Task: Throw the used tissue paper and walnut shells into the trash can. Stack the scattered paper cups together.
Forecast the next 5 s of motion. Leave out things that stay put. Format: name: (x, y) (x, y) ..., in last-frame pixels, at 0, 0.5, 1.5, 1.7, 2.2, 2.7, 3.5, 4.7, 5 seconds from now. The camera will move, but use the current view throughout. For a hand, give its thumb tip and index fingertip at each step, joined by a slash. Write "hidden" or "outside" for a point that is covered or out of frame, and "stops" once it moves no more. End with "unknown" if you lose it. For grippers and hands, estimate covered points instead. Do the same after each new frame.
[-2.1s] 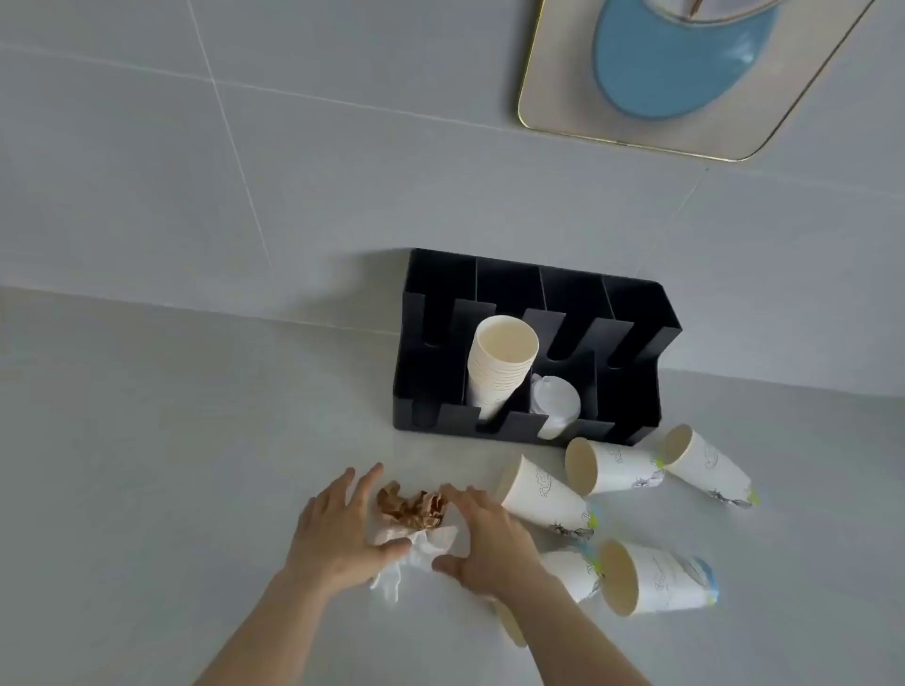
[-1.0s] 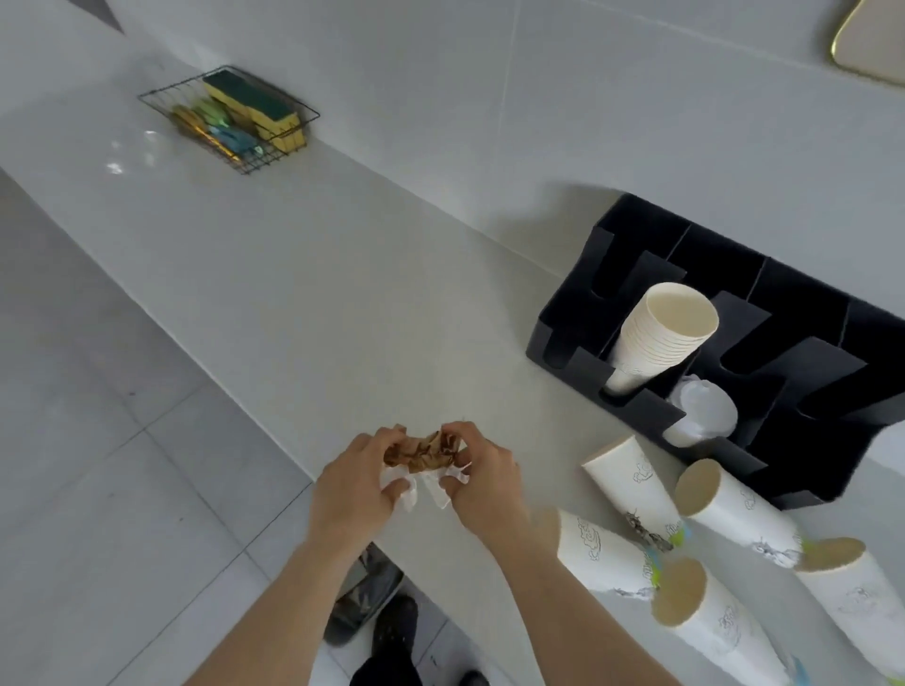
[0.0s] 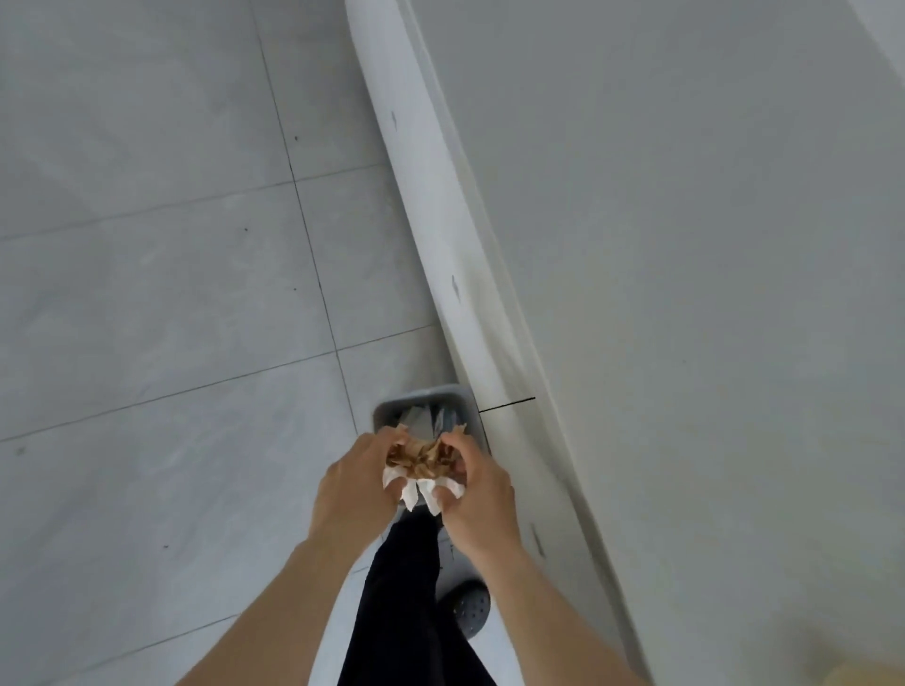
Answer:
white tissue with walnut shells: (423, 474) (433, 452) (433, 452) (433, 452) hidden hidden hidden hidden hidden
left hand: (403, 477)/(404, 434) (407, 477)/(402, 433) (477, 352)/(471, 249) (706, 374)/(713, 251) outside outside outside outside outside
right hand: (435, 490)/(437, 439) (442, 470)/(449, 425) (519, 394)/(553, 316) (769, 436)/(822, 355) outside outside outside outside unknown

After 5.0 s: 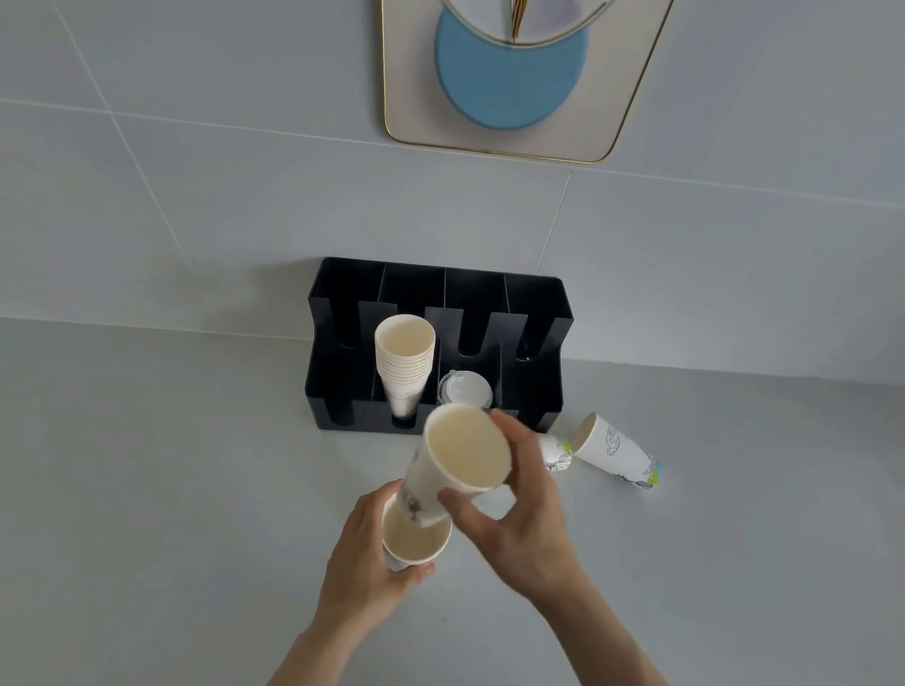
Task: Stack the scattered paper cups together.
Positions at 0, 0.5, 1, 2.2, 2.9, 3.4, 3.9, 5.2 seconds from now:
white printed paper cup: (413, 540) (409, 545) (418, 532) (409, 551) (434, 534) (499, 501) (501, 504) (496, 524)
white printed paper cup: (454, 463) (416, 526) (417, 522) hidden hidden hidden hidden hidden
white printed paper cup: (554, 453) (554, 453) (513, 457) (425, 502) (439, 518) (479, 501) (478, 499) hidden
white printed paper cup: (615, 451) (615, 451) (615, 451) (615, 451) (615, 451) (599, 446) (575, 444) (498, 501)
left hand: (436, 570)/(406, 487) (431, 572)/(398, 480) (439, 563)/(403, 484) (440, 557)/(406, 490) (457, 560)/(423, 473) (521, 532)/(486, 453) (524, 533)/(489, 454) (514, 560)/(467, 458)
right hand: (443, 501)/(490, 420) (411, 560)/(432, 486) (508, 477)/(515, 439) (415, 540)/(443, 452) (492, 501)/(507, 463) (596, 469)/(616, 414) (573, 443)/(595, 410) (520, 497)/(525, 455)

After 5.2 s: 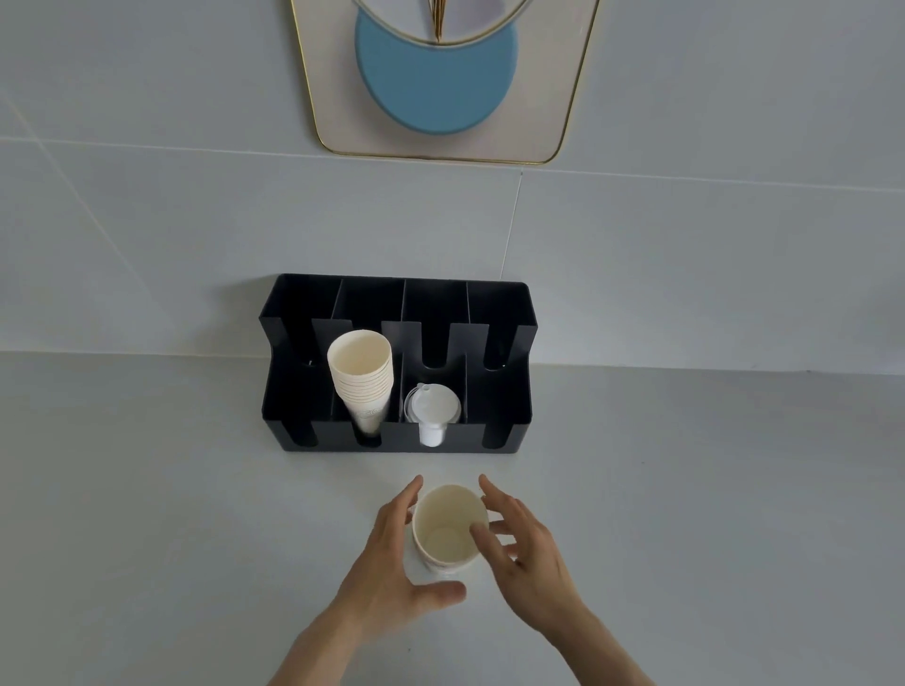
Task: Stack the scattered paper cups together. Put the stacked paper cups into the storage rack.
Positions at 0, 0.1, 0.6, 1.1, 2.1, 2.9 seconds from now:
white printed paper cup: (447, 552) (447, 552) (449, 553) (421, 505) (339, 313) (345, 347)
white printed paper cup: (451, 526) (451, 526) (452, 527) (425, 470) (344, 258) (348, 312)
left hand: (466, 591)/(422, 480) (445, 544)/(413, 480) (415, 518)/(417, 513) (388, 457)/(391, 455) (311, 233)/(315, 251) (316, 300)/(319, 306)
right hand: (473, 522)/(481, 475) (478, 515)/(487, 474) (489, 522)/(476, 511) (467, 461)/(450, 455) (392, 246)/(380, 256) (389, 308)/(376, 307)

